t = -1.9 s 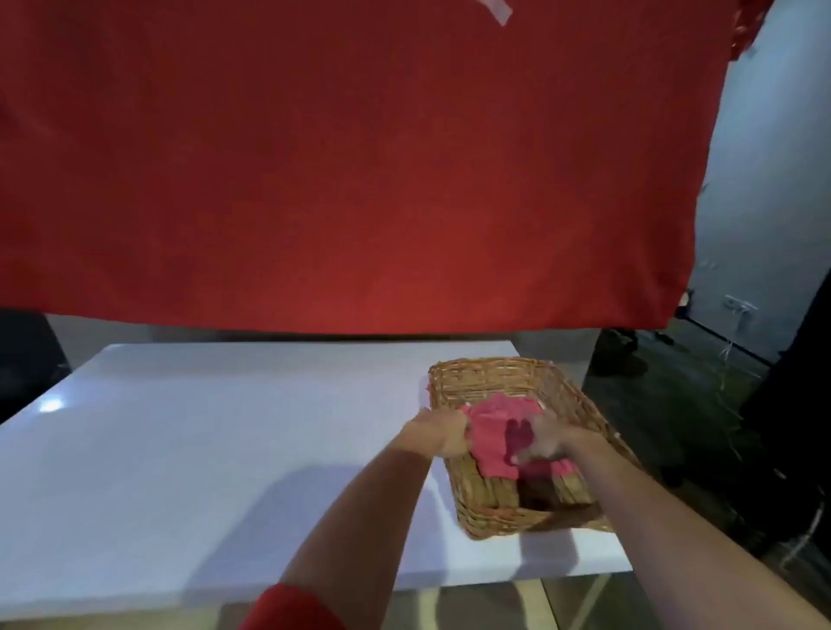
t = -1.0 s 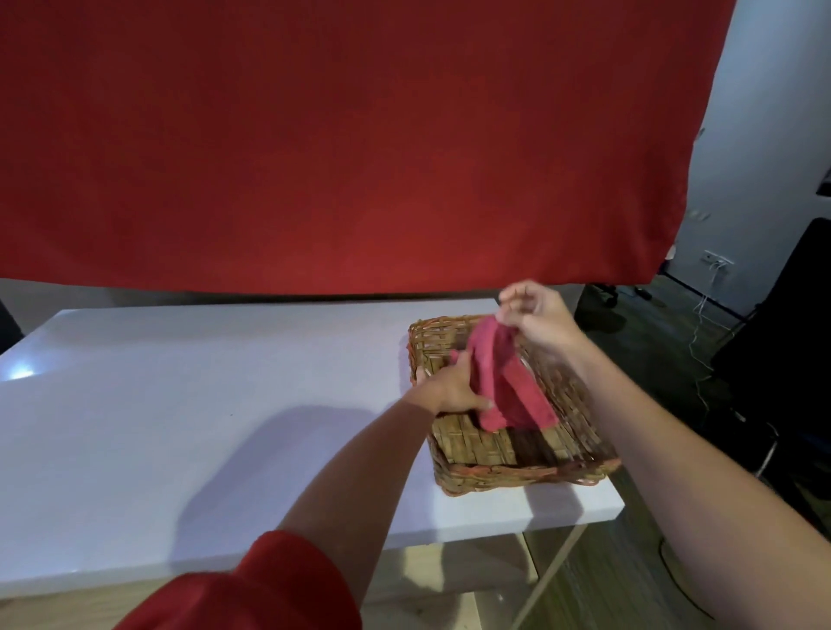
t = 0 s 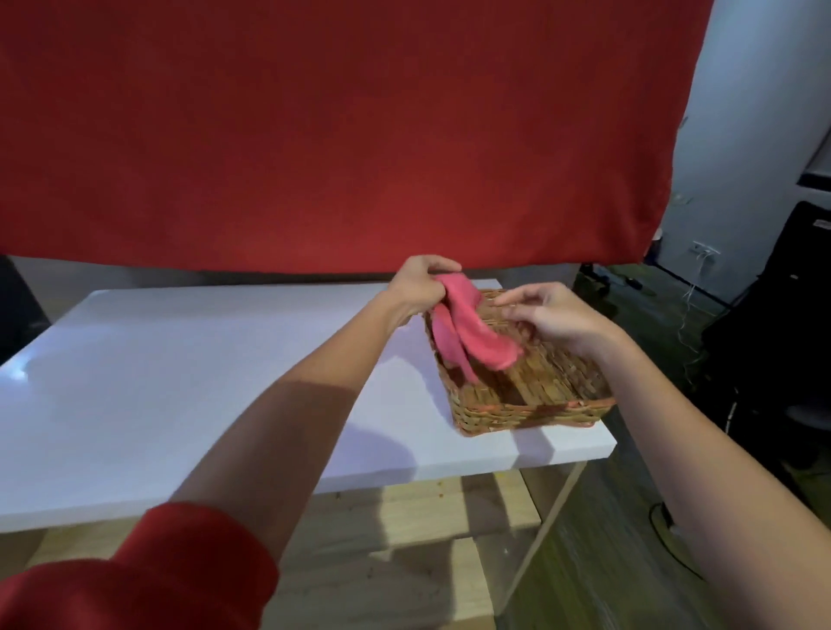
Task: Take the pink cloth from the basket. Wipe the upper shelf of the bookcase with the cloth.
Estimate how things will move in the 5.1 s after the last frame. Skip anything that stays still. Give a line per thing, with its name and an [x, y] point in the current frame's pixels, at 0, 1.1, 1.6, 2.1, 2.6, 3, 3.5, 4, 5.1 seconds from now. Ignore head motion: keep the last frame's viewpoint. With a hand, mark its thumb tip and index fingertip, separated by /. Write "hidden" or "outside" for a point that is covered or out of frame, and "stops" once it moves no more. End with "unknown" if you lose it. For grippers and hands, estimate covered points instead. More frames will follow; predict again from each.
pink cloth: [465, 325] outside [378, 549] [394, 520] [372, 508] [452, 484] [399, 483] [432, 468] [435, 465]
left hand: [432, 288]/[457, 274] [325, 579]/[349, 607] [350, 535]/[345, 508] [366, 509]/[373, 495] [361, 519]/[372, 491] [380, 547]/[377, 497] [390, 554]/[376, 482] [390, 552]/[378, 481] [439, 540]/[420, 473]
right hand: [503, 312]/[495, 305] [372, 581]/[375, 571] [394, 544]/[395, 523] [420, 508]/[400, 510] [360, 531]/[372, 499] [448, 496]/[458, 474] [403, 490]/[407, 474] [438, 477]/[447, 470] [443, 472]/[448, 464]

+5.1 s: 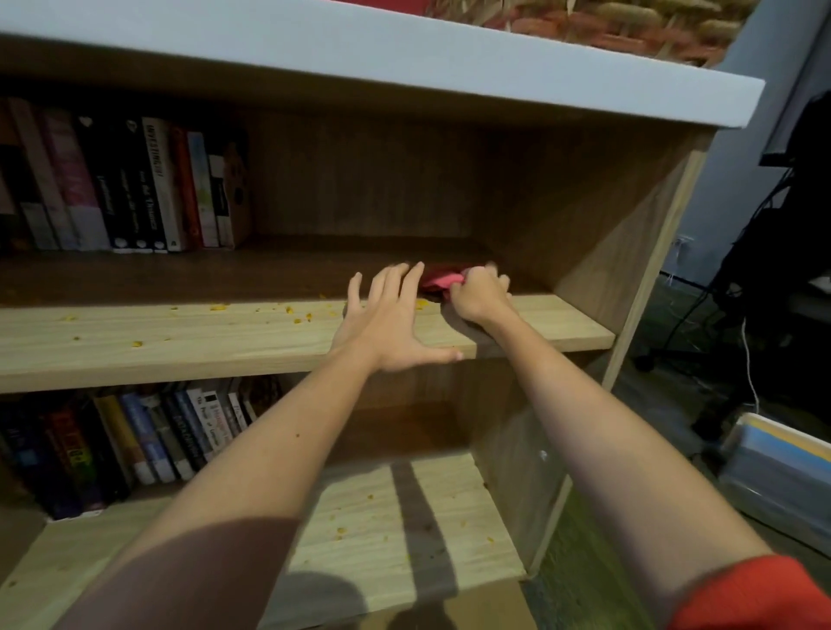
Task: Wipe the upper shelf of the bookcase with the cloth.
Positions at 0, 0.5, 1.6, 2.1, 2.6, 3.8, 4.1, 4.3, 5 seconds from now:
pink cloth: [444, 282] [433, 281] [477, 256] [483, 254] [431, 263] [448, 276] [468, 286] [391, 292] [369, 280]
left hand: [463, 348]/[426, 256] [463, 347]/[425, 260] [461, 351]/[408, 258] [464, 351]/[408, 255] [463, 351]/[408, 255] [464, 349]/[412, 250] [455, 354]/[416, 249] [369, 363]/[329, 255] [340, 357]/[296, 262]
right hand: [458, 282]/[462, 286] [441, 279]/[444, 284] [466, 259]/[473, 252] [477, 241]/[456, 244] [429, 259]/[421, 271] [451, 270]/[443, 279] [484, 296]/[489, 289] [407, 299]/[401, 293] [366, 271]/[376, 273]

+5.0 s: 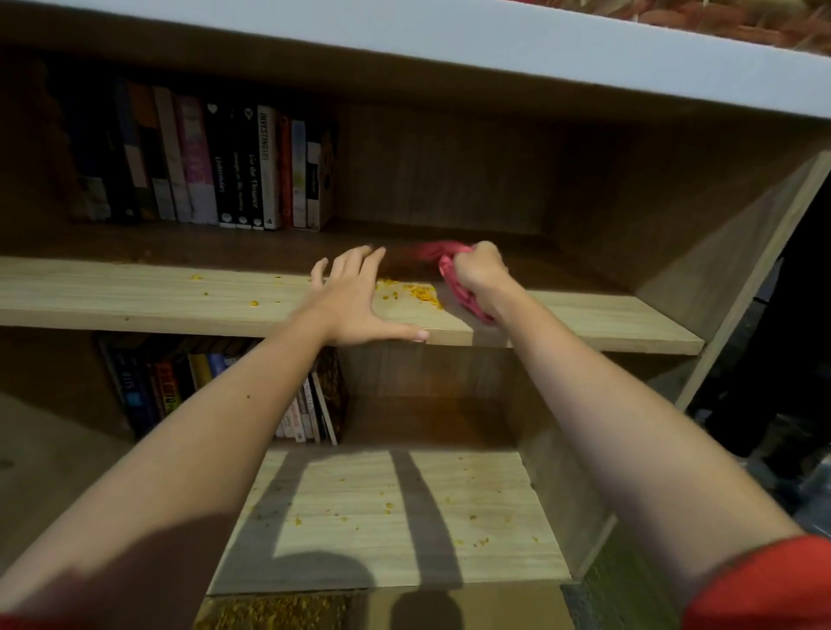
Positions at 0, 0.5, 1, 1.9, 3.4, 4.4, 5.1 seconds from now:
pink cloth: [451, 266] [423, 257] [467, 248] [446, 273] [332, 264] [359, 241] [283, 239]
left hand: [427, 333]/[389, 243] [425, 334]/[385, 239] [426, 337]/[381, 234] [425, 333]/[378, 225] [292, 327]/[263, 226] [233, 332]/[211, 229] [235, 332]/[206, 227]
right hand: [450, 257]/[456, 260] [425, 263]/[436, 266] [462, 241]/[479, 242] [448, 265]/[453, 279] [333, 270]/[353, 271] [349, 239]/[372, 244] [281, 239]/[280, 252]

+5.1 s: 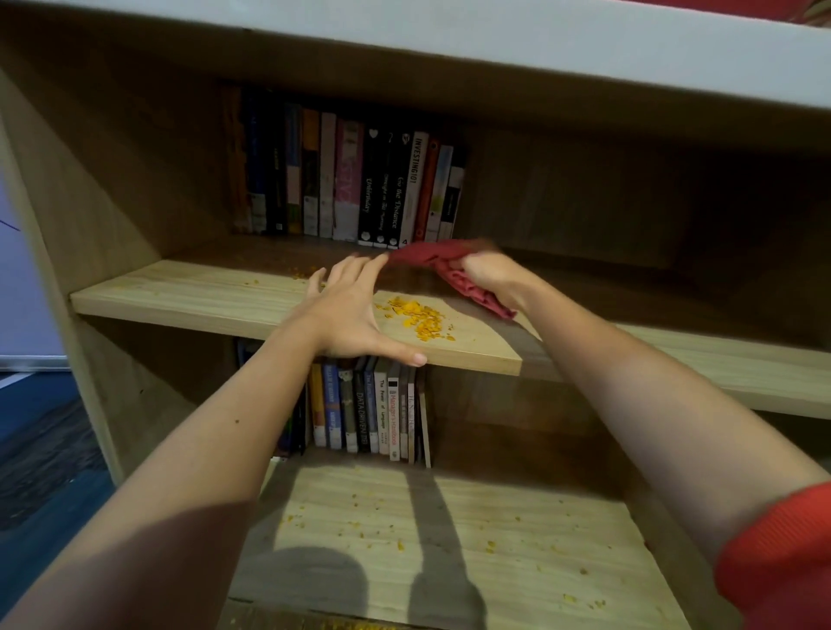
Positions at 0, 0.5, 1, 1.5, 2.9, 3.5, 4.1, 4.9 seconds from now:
pink cloth: [448, 264] [421, 283] [432, 283] [432, 288] [337, 283] [341, 292] [292, 309] [258, 328]
left hand: [425, 359]/[390, 249] [423, 361]/[378, 247] [421, 360]/[380, 253] [417, 349]/[392, 236] [279, 280]/[283, 253] [272, 277]/[272, 256] [258, 283]/[261, 267] [234, 261]/[252, 252]
right hand: [448, 264]/[440, 276] [414, 281]/[411, 286] [439, 282]/[429, 290] [436, 286]/[454, 290] [359, 291]/[340, 276] [366, 299]/[344, 281] [322, 317]/[297, 306] [287, 334]/[274, 328]

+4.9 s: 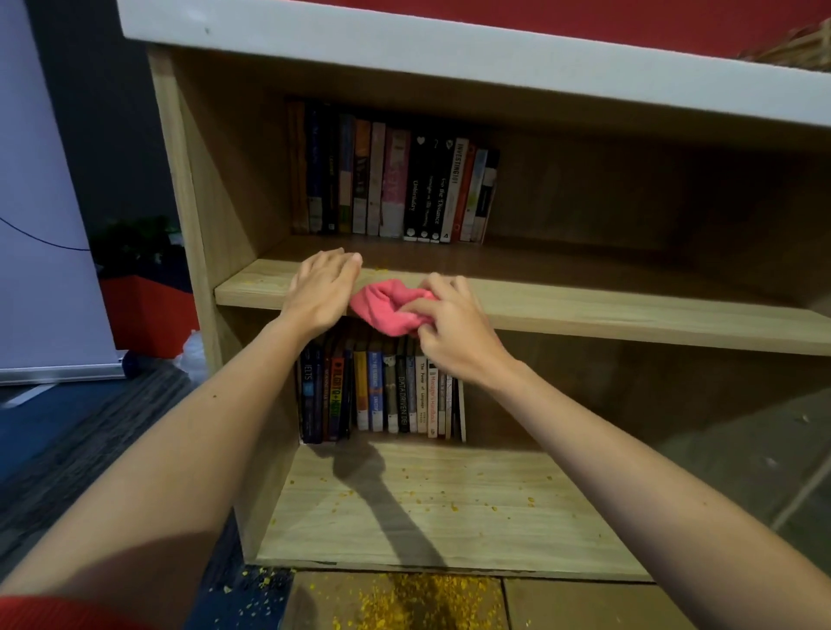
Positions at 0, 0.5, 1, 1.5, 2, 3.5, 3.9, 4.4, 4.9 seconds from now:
pink cloth: [390, 307] [458, 251] [377, 261] [371, 242] [338, 268] [296, 297] [327, 240] [270, 254] [283, 322]
left hand: [356, 254]/[355, 247] [328, 243]/[317, 232] [323, 243]/[309, 227] [315, 240]/[307, 220] [307, 242]/[306, 227] [227, 252]/[162, 204] [218, 257]/[167, 201] [212, 263]/[165, 204] [213, 267]/[192, 240]
right hand: [417, 309]/[399, 306] [449, 239]/[460, 241] [389, 262]/[369, 268] [360, 242]/[368, 249] [352, 275]/[321, 271] [326, 291]/[301, 291] [318, 242]/[327, 247] [274, 253]/[258, 247] [308, 307]/[282, 324]

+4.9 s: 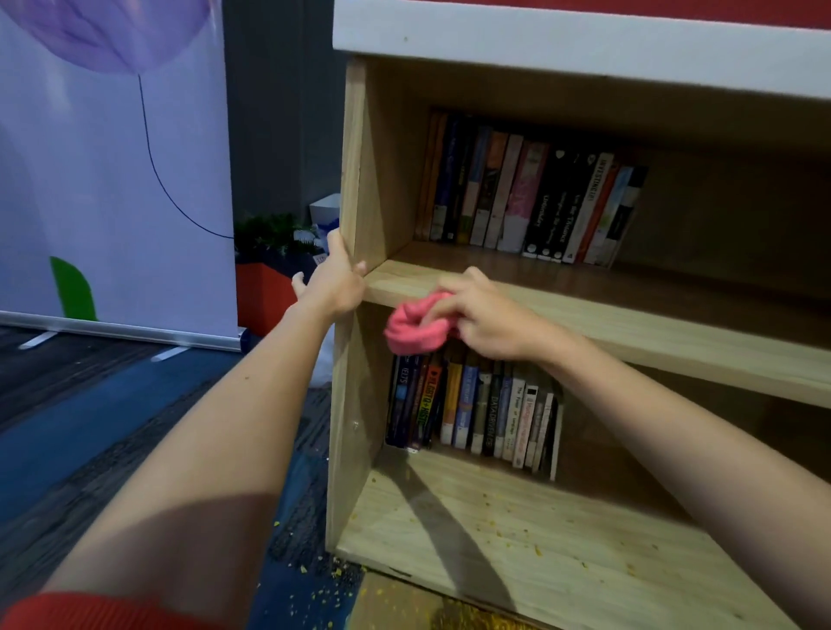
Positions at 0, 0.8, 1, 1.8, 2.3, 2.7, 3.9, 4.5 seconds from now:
pink cloth: [418, 325] [406, 293] [409, 355] [419, 358] [479, 273] [452, 250] [527, 279] [390, 266]
left hand: [357, 263]/[341, 236] [364, 276]/[341, 233] [360, 270]/[336, 232] [360, 277]/[335, 228] [358, 281]/[337, 239] [364, 282]/[333, 238] [362, 308]/[326, 239] [346, 242]/[338, 238]
right hand: [445, 313]/[417, 326] [434, 299]/[410, 288] [425, 344]/[403, 340] [438, 356]/[415, 346] [497, 277]/[496, 261] [457, 260]/[461, 253] [554, 282]/[526, 269] [403, 275]/[382, 258]

